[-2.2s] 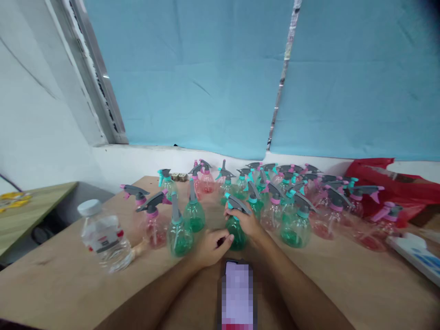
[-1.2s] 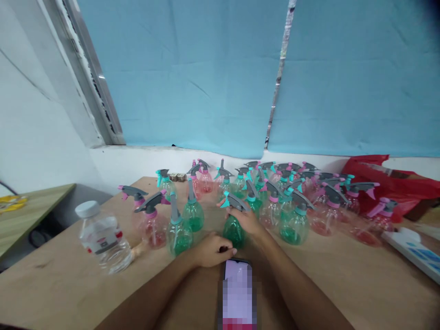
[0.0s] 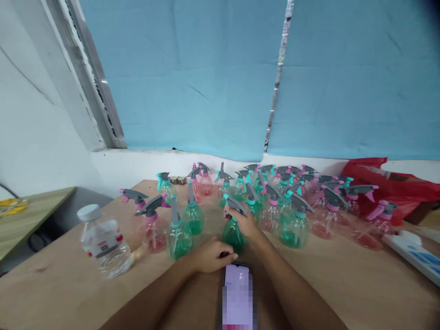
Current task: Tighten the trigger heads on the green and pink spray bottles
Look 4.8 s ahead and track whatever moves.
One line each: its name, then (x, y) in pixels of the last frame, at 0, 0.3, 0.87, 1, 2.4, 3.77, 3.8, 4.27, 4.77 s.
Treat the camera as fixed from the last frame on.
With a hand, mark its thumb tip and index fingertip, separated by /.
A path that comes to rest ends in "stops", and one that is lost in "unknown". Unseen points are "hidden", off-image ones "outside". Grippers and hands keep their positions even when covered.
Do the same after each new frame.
green spray bottle: (234, 232) (233, 232) (233, 232) (233, 231) (217, 218) (211, 212) stops
green spray bottle: (253, 207) (253, 207) (253, 207) (253, 207) (253, 207) (251, 209) (251, 209) (245, 223) (241, 221)
left hand: (238, 257)/(227, 266) (237, 256)/(225, 265) (238, 256)/(225, 265) (237, 255)/(225, 264) (231, 243)/(233, 240) (231, 236)/(226, 218) (231, 236)/(226, 218) (231, 235)/(224, 216) (229, 235)/(221, 215)
right hand: (226, 206)/(225, 214) (226, 206)/(221, 207) (225, 206)/(223, 210) (226, 206)/(222, 204) (221, 220)/(220, 204) (245, 208)/(252, 192) (245, 208)/(252, 192) (237, 206)/(243, 192) (234, 204)/(226, 197)

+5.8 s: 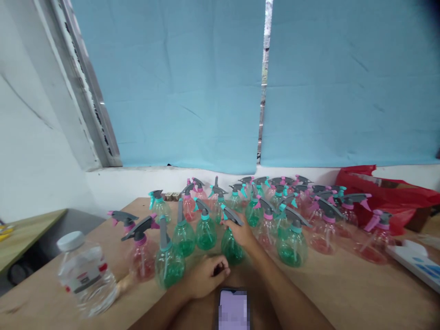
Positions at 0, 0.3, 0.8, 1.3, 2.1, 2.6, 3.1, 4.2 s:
green spray bottle: (233, 242) (233, 243) (232, 243) (231, 244) (230, 244) (228, 245) (228, 244) (223, 238)
right hand: (224, 222)/(221, 221) (225, 224)/(219, 219) (225, 223)/(221, 221) (224, 222)/(217, 217) (222, 222)/(216, 217) (222, 223)/(219, 222) (224, 219)/(223, 219) (238, 208)/(238, 198)

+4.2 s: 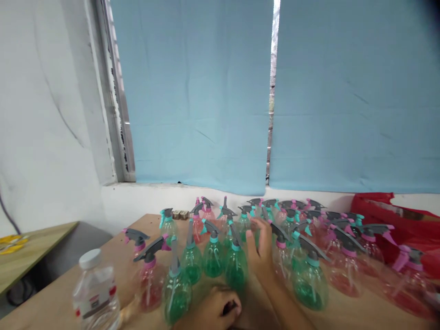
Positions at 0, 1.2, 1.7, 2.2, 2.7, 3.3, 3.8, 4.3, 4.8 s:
green spray bottle: (236, 265) (240, 267) (240, 266) (240, 266) (240, 266) (241, 254) stops
pink spray bottle: (282, 259) (275, 263) (261, 260) (259, 261) (259, 263) (260, 268) (264, 293) (257, 294) (252, 294)
left hand: (238, 310)/(239, 317) (239, 310)/(240, 317) (241, 310)/(240, 316) (240, 310)/(241, 315) (242, 308)/(244, 306) (238, 303)/(243, 283) (241, 305)/(246, 299) (239, 300)/(241, 301) (234, 303)/(236, 306)
right hand: (251, 232)/(252, 221) (264, 231)/(258, 228) (253, 230)/(255, 223) (253, 233)/(250, 231) (253, 238)/(248, 229) (254, 241)/(250, 234) (254, 260)/(246, 254) (246, 269)/(239, 269) (246, 272)/(237, 273)

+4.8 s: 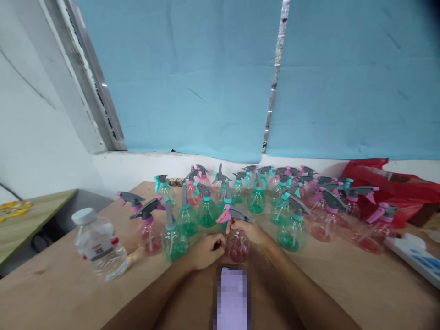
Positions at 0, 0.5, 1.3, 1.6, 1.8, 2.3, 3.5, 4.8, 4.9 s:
pink spray bottle: (237, 242) (237, 242) (237, 243) (237, 243) (239, 240) (253, 218) (250, 205) stops
green spray bottle: (292, 232) (292, 232) (292, 232) (292, 232) (292, 232) (292, 232) (290, 231) (240, 237) (240, 237)
left hand: (222, 248)/(224, 251) (223, 249)/(224, 252) (222, 261)/(228, 268) (222, 261)/(227, 267) (222, 260)/(227, 265) (229, 256)/(229, 263) (228, 256)/(228, 262) (225, 261)/(226, 265) (226, 261)/(226, 265)
right hand: (233, 226)/(225, 227) (233, 226)/(229, 228) (230, 224)/(223, 221) (232, 224)/(227, 226) (235, 220)/(228, 219) (247, 208)/(251, 198) (299, 209)/(325, 198) (235, 219)/(226, 214) (235, 219)/(227, 215)

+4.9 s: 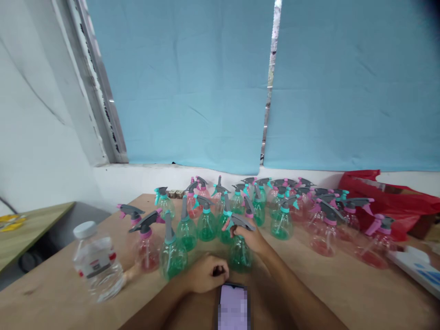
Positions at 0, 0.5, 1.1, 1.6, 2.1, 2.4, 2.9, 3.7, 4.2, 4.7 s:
green spray bottle: (241, 251) (241, 252) (241, 253) (240, 252) (240, 253) (240, 254) (240, 254) (239, 253) (264, 250) (286, 231)
right hand: (235, 232)/(227, 228) (236, 235)/(226, 229) (234, 235)/(225, 230) (234, 235)/(224, 228) (234, 235)/(224, 230) (234, 235)/(223, 230) (234, 234)/(224, 229) (231, 232)/(224, 227) (250, 201)/(249, 212) (271, 197)/(270, 198)

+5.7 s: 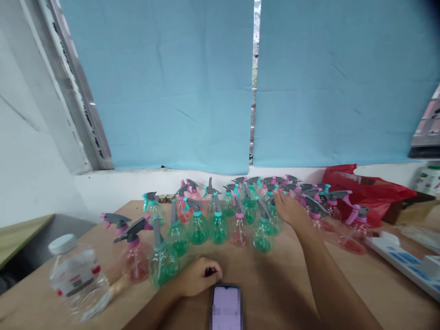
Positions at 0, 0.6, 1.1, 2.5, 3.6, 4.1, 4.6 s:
green spray bottle: (274, 218) (280, 222) (299, 262) (234, 257) (231, 258) (230, 258) (230, 255)
right hand: (275, 193)/(273, 199) (285, 203)/(285, 199) (279, 211)/(275, 203) (229, 237)/(221, 236) (225, 237)/(221, 237) (224, 237)/(215, 234) (225, 234)/(218, 231)

